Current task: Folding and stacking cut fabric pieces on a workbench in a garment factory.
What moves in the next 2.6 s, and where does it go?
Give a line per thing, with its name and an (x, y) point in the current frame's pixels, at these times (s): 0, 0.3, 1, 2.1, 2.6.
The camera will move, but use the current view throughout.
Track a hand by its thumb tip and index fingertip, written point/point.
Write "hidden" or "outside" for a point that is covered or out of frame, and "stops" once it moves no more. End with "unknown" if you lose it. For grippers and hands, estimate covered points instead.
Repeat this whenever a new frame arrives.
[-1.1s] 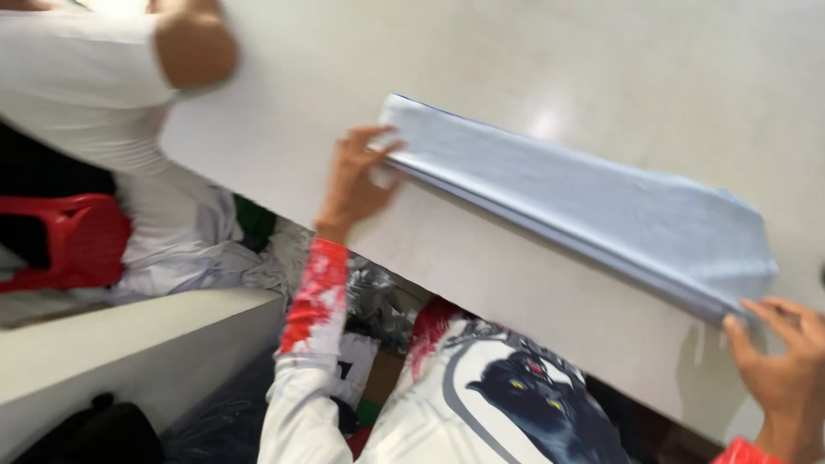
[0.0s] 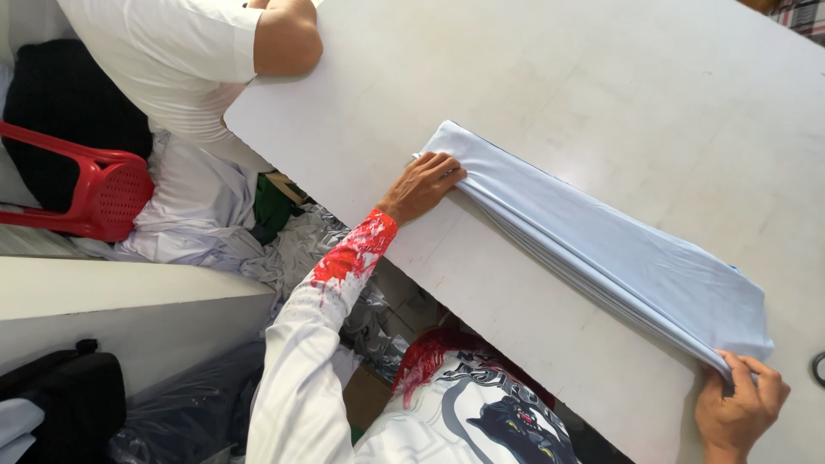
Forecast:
stack of light blue fabric pieces: (596, 254) (592, 279) (593, 281) (572, 255) (578, 241)
left hand: (456, 177)/(462, 177) (448, 207)/(450, 207) (469, 193)/(447, 183) (553, 259)/(551, 224) (562, 208)/(544, 214)
right hand: (726, 367)/(723, 350) (723, 384)/(721, 383) (735, 363)/(740, 361) (733, 315)/(757, 361) (668, 290)/(694, 273)

